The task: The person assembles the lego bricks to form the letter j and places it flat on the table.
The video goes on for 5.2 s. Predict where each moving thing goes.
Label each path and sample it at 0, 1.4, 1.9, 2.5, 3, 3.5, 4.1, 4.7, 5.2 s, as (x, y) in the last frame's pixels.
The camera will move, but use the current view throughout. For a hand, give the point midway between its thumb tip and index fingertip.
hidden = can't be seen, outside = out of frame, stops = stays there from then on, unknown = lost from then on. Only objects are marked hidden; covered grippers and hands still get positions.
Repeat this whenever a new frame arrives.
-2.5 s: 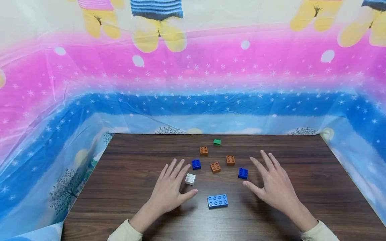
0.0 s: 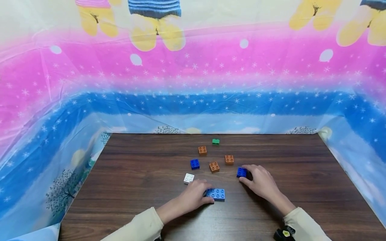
light blue 2x4 brick: (215, 195) (214, 184) stops
dark blue 2x2 brick: (242, 173) (234, 171) (226, 176) (224, 180) stops
left hand: (210, 191) (210, 180) stops
right hand: (235, 170) (227, 168) (219, 173) (217, 177) (216, 178) stops

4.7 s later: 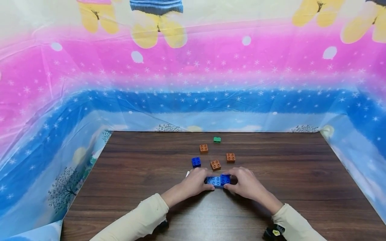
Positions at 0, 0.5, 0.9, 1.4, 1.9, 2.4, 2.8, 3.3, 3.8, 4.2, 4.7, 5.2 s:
white 2x2 brick: (188, 173) (188, 173) (188, 173) (188, 173) (188, 173) (188, 173) (188, 173) (190, 177) (195, 173) (200, 176) (203, 178) (205, 179)
left hand: (212, 178) (213, 178) (213, 178) (211, 179) (198, 173) (190, 174) (189, 174) (190, 175) (194, 171) (198, 174) (203, 177) (204, 178)

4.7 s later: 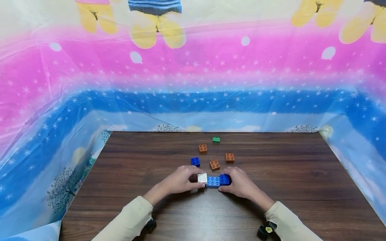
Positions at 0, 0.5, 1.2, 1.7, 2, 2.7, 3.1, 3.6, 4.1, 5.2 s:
left hand: (202, 177) (203, 178) (204, 178) (204, 176) (205, 177) (204, 178) (204, 178) (204, 179) (209, 178) (216, 178)
right hand: (214, 179) (214, 179) (214, 179) (214, 179) (214, 179) (214, 179) (214, 179) (214, 180) (214, 179) (228, 156)

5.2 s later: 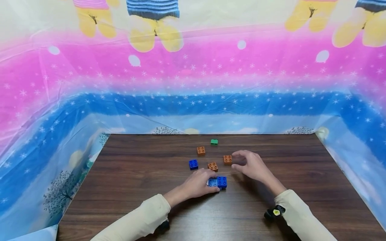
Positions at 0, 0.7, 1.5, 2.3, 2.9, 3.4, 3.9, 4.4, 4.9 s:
orange 2x2 brick: (227, 159) (227, 159) (228, 159) (228, 159) (227, 160) (226, 167) (224, 174) (223, 177) (224, 178)
right hand: (227, 158) (223, 157) (221, 157) (222, 157) (220, 159) (218, 165) (217, 172) (216, 176) (216, 176)

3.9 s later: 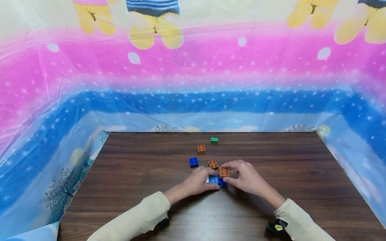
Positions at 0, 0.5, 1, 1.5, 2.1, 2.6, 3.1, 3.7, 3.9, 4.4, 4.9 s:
right hand: (217, 170) (216, 174) (216, 174) (216, 175) (216, 175) (216, 175) (216, 176) (216, 173) (217, 167) (217, 158) (214, 160)

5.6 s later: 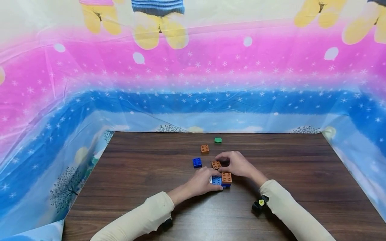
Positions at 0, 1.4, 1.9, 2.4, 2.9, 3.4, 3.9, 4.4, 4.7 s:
orange 2x2 brick: (217, 165) (224, 160) (226, 156) (227, 159) (227, 166) (227, 171) (227, 173) stops
right hand: (212, 162) (217, 158) (220, 154) (220, 158) (220, 165) (220, 169) (220, 172) stops

